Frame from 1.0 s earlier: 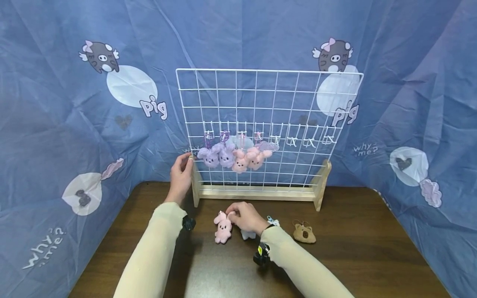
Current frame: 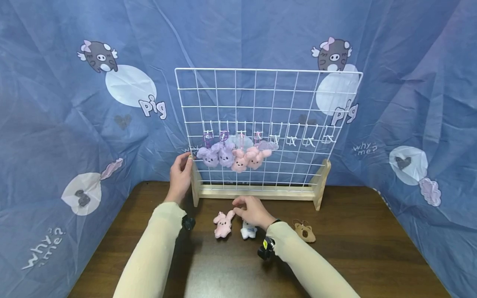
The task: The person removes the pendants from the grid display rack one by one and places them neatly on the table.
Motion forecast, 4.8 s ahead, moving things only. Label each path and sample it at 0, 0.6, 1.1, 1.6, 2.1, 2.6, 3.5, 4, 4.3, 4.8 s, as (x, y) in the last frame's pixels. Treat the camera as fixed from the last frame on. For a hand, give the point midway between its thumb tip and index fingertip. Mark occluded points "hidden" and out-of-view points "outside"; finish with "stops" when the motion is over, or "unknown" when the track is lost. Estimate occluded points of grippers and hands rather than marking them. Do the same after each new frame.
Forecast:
pink plush bunny pendant: (256, 158) (256, 158) (256, 158) (254, 158) (253, 160) (252, 161) (258, 167) (257, 172) stops
right hand: (232, 204) (245, 187) (256, 166) (255, 159) (253, 156) stops

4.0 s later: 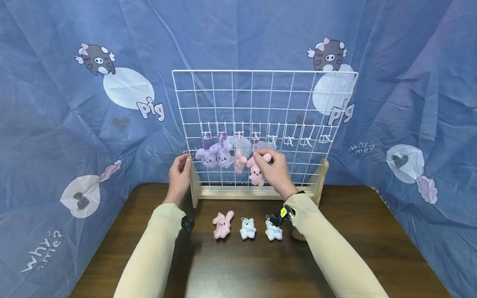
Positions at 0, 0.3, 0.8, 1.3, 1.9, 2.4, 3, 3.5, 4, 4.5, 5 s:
pink plush bunny pendant: (256, 172) (255, 173) (255, 174) (254, 173) (252, 170) (251, 181) (260, 210) (274, 233) (287, 252) (302, 262) (307, 268)
right hand: (251, 154) (251, 154) (252, 155) (254, 155) (253, 152) (252, 163) (257, 189) (267, 210) (278, 229) (290, 239) (295, 244)

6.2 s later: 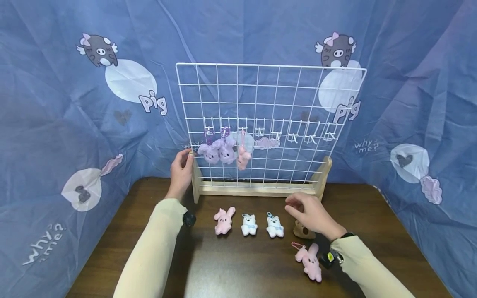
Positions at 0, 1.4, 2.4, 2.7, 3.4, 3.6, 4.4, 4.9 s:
pink plush bunny pendant: (243, 158) (243, 158) (238, 162) (239, 165) (240, 173) (239, 172) (240, 174) (247, 191)
right hand: (281, 202) (242, 156) (240, 151) (240, 150) (238, 153) (239, 153) (240, 155) (245, 170)

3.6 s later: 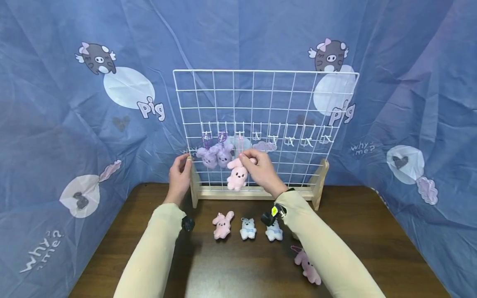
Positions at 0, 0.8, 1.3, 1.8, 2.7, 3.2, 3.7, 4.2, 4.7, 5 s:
pink plush bunny pendant: (237, 175) (238, 177) (245, 194) (255, 212) (268, 240) (274, 255) (277, 263) (279, 267) stops
right hand: (237, 157) (238, 158) (243, 173) (249, 190) (262, 218) (266, 232) (267, 239) (269, 243) (270, 242) (273, 237)

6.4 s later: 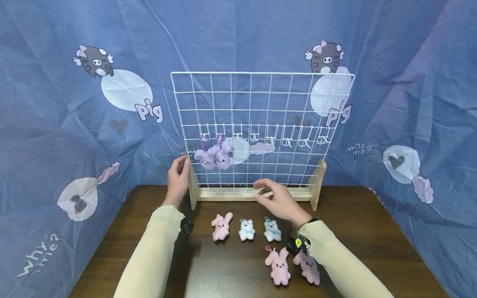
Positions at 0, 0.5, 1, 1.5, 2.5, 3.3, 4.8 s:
right hand: (251, 188) (239, 168) (229, 161) (223, 155) (220, 149) stops

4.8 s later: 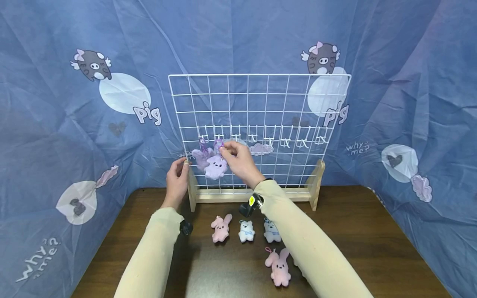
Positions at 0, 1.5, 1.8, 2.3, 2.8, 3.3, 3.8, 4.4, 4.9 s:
purple plush bunny pendant: (215, 167) (225, 188) (229, 196) (238, 213) (244, 231) (243, 244) (244, 257) (246, 263) (246, 267)
right hand: (219, 149) (222, 166) (225, 175) (233, 191) (237, 210) (237, 222) (238, 234) (241, 243) (241, 247)

